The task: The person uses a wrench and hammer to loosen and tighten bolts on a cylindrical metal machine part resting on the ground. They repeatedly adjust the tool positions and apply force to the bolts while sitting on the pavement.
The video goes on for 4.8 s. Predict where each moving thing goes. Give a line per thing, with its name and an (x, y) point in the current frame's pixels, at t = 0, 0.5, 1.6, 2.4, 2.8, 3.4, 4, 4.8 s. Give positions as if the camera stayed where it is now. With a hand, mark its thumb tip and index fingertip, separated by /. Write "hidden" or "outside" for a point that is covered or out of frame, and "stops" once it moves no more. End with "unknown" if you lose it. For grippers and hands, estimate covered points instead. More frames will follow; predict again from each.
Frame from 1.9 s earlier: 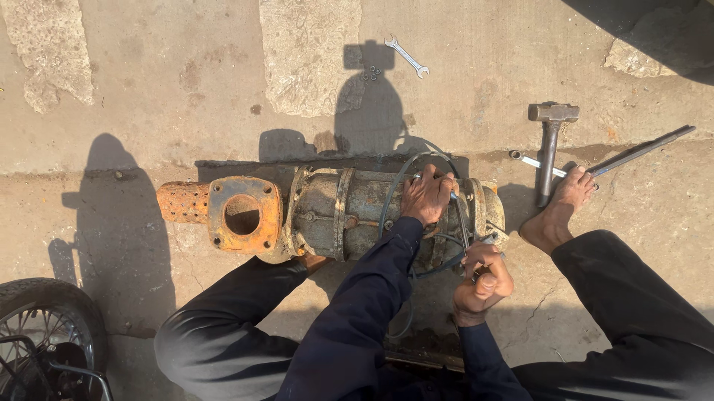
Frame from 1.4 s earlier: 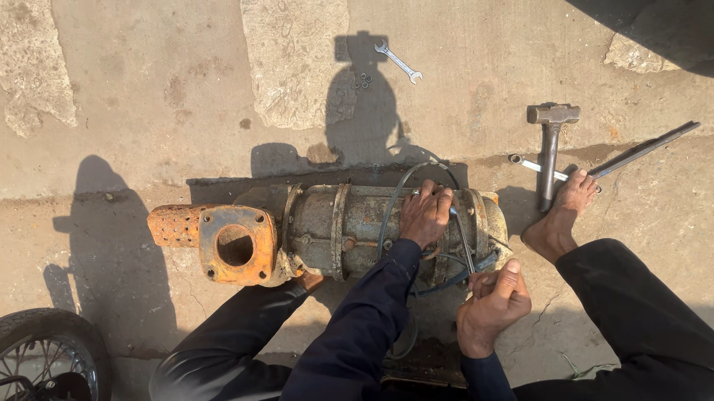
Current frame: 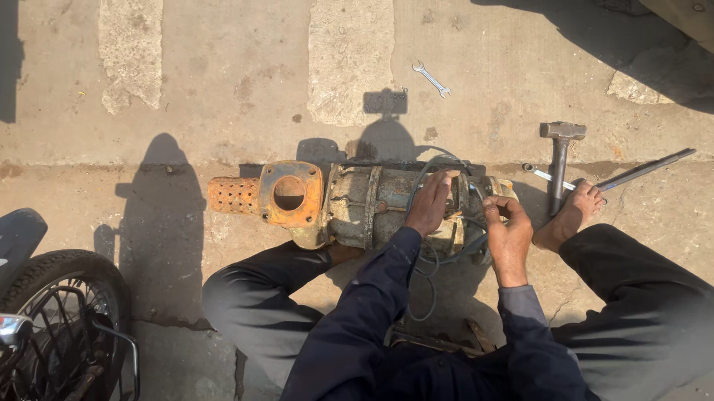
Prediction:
long offset ring wrench: (483, 198) (495, 185) (508, 134) (490, 158) (486, 153) (488, 151) (495, 155) (497, 155)
left hand: (448, 182)/(448, 172) (403, 245)/(409, 235) (473, 154)/(481, 172) (476, 158)/(471, 195) (477, 154)/(478, 192) (471, 150)/(471, 191) (475, 156)/(477, 196) (474, 156)/(471, 189)
right hand: (486, 205)/(488, 203) (497, 197)/(508, 193) (513, 75)/(527, 109) (502, 88)/(498, 114) (494, 90)/(489, 110) (499, 81)/(491, 106) (522, 85)/(510, 110) (526, 99)/(519, 119)

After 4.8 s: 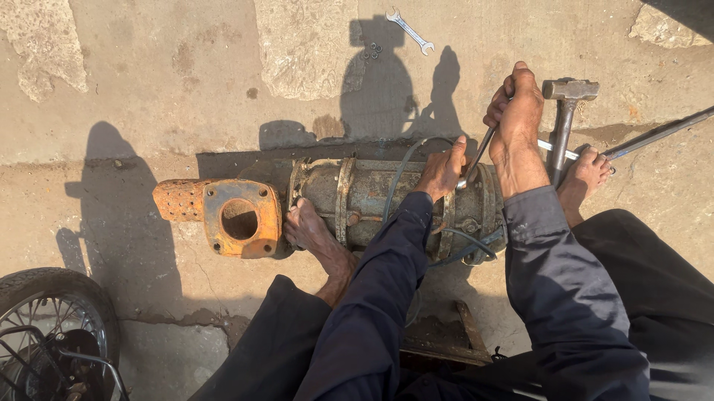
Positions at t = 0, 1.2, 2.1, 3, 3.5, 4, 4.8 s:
long offset ring wrench: (486, 139) (495, 131) (464, 148) (476, 219) (509, 182) (482, 126) (469, 136)
left hand: (460, 135)/(458, 171) (458, 136)/(467, 166) (456, 147)/(455, 163) (449, 143)/(472, 161) (456, 149)/(467, 163) (456, 150)/(457, 169) (453, 151)/(456, 172)
right hand: (523, 67)/(513, 93) (546, 38)/(530, 65) (496, 61)/(483, 93) (479, 237)/(486, 224) (527, 163)/(526, 178) (490, 57)/(493, 76) (473, 63)/(480, 80)

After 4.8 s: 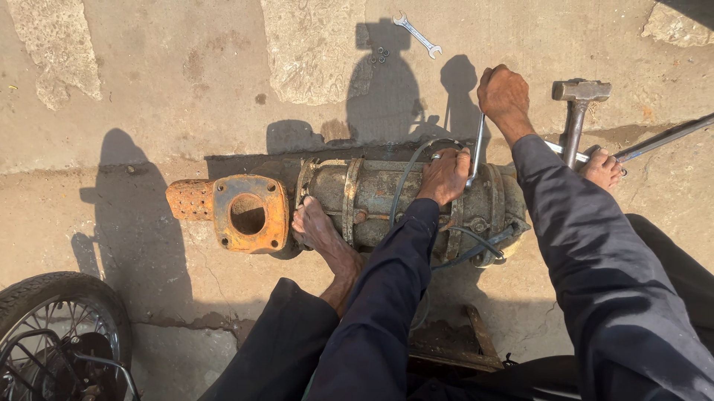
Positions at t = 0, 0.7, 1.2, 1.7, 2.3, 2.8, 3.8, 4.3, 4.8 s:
rusty cylindrical pump: (369, 206) (365, 198) (360, 190) (364, 181) (382, 176) (363, 195) (372, 190) (370, 188) (370, 195)
long offset ring wrench: (480, 136) (476, 222) (508, 156) (499, 124) (478, 146) (477, 142) (493, 128) (484, 187) (555, 168)
left hand: (463, 151)/(466, 173) (458, 151)/(471, 168) (458, 147)/(468, 152) (468, 160)/(453, 161) (462, 173)/(461, 165) (475, 174)/(467, 167) (489, 157)/(470, 164) (495, 182)/(480, 157) (493, 201)/(477, 146)
right hand: (483, 62)/(491, 79) (477, 266)/(479, 253) (552, 118)/(526, 135) (521, 62)/(528, 74) (509, 73)/(515, 71) (476, 83)/(496, 71) (504, 82)/(527, 65) (484, 193)/(496, 183) (575, 167)/(567, 163)

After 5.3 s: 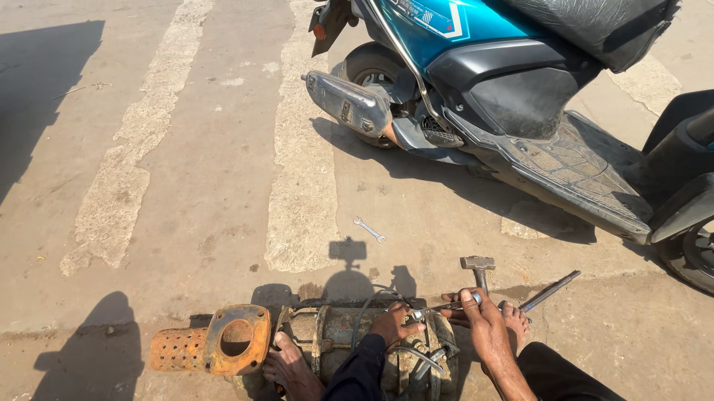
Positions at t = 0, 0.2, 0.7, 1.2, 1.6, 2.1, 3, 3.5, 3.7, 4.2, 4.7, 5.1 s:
long offset ring wrench: (445, 306) (450, 305) (455, 304) (458, 307) (455, 308) (453, 306) (468, 301) (476, 318) (469, 321) (463, 320) (452, 309) (440, 293)
left hand: (430, 328)/(413, 309) (426, 329)/(415, 313) (425, 331)/(414, 314) (426, 331)/(414, 314) (428, 330)/(412, 312) (427, 331)/(415, 314) (424, 332)/(413, 314) (411, 307)/(414, 317) (413, 308)/(413, 316) (410, 309)/(414, 317) (402, 304)/(411, 316) (404, 300)/(416, 315)
right hand: (469, 292)/(456, 298) (473, 292)/(459, 298) (479, 292)/(464, 299) (483, 294)/(468, 300) (481, 295)/(467, 302) (478, 293)/(463, 301) (485, 295)/(482, 289) (499, 280)/(492, 278) (494, 284)/(485, 283) (488, 290)/(475, 282) (477, 283)/(469, 286) (458, 260)/(455, 254)

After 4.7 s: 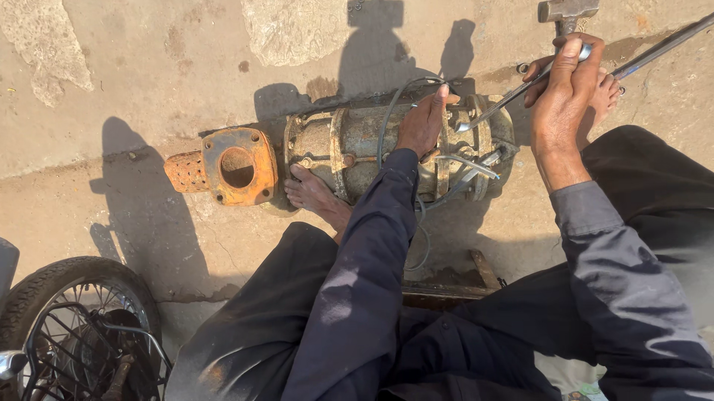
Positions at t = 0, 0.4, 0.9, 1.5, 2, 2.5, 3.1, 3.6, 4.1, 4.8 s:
long offset ring wrench: (519, 91) (501, 65) (477, 69) (477, 71) (470, 149) (507, 123) (484, 72) (483, 64) (487, 59) (499, 117)
left hand: (442, 89)/(453, 100) (445, 82)/(460, 98) (455, 88)/(462, 118) (454, 82)/(459, 111) (448, 75)/(463, 117) (443, 78)/(467, 99) (453, 83)/(462, 118) (453, 84)/(463, 118) (455, 84)/(461, 117) (444, 81)/(463, 98)
right hand: (576, 44)/(557, 49) (546, 2)/outside outside/(483, 24) outside/(493, 26) (488, 184)/(484, 180) (544, 131)/(546, 133) (492, 21)/(499, 32) (484, 15)/(489, 20) (500, 6)/(508, 3) (529, 120)/(540, 117)

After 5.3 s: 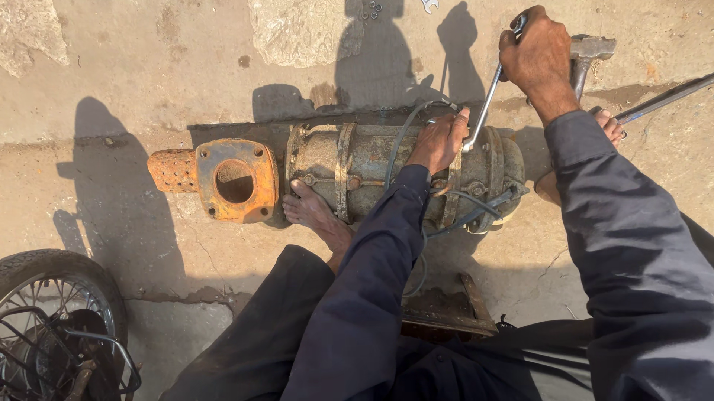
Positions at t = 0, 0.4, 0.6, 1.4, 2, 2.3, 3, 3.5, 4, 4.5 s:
long offset ring wrench: (493, 86) (503, 92) (501, 156) (525, 125) (490, 92) (485, 96) (484, 185) (485, 181) (490, 192) (487, 188)
left hand: (464, 111)/(462, 136) (466, 111)/(467, 142) (465, 106)/(462, 135) (464, 110)/(470, 135) (465, 117)/(463, 143) (469, 120)/(467, 148) (462, 114)/(472, 142) (464, 112)/(478, 141) (473, 126)/(478, 131) (466, 124)/(470, 133)
right hand: (507, 28)/(521, 22) (529, 46)/(537, 35) (525, 162)/(539, 161) (575, 91)/(562, 103) (499, 23)/(509, 33) (490, 31)/(497, 49) (495, 216)/(502, 218) (498, 215)/(502, 208) (504, 229)/(506, 223) (498, 228)/(500, 223)

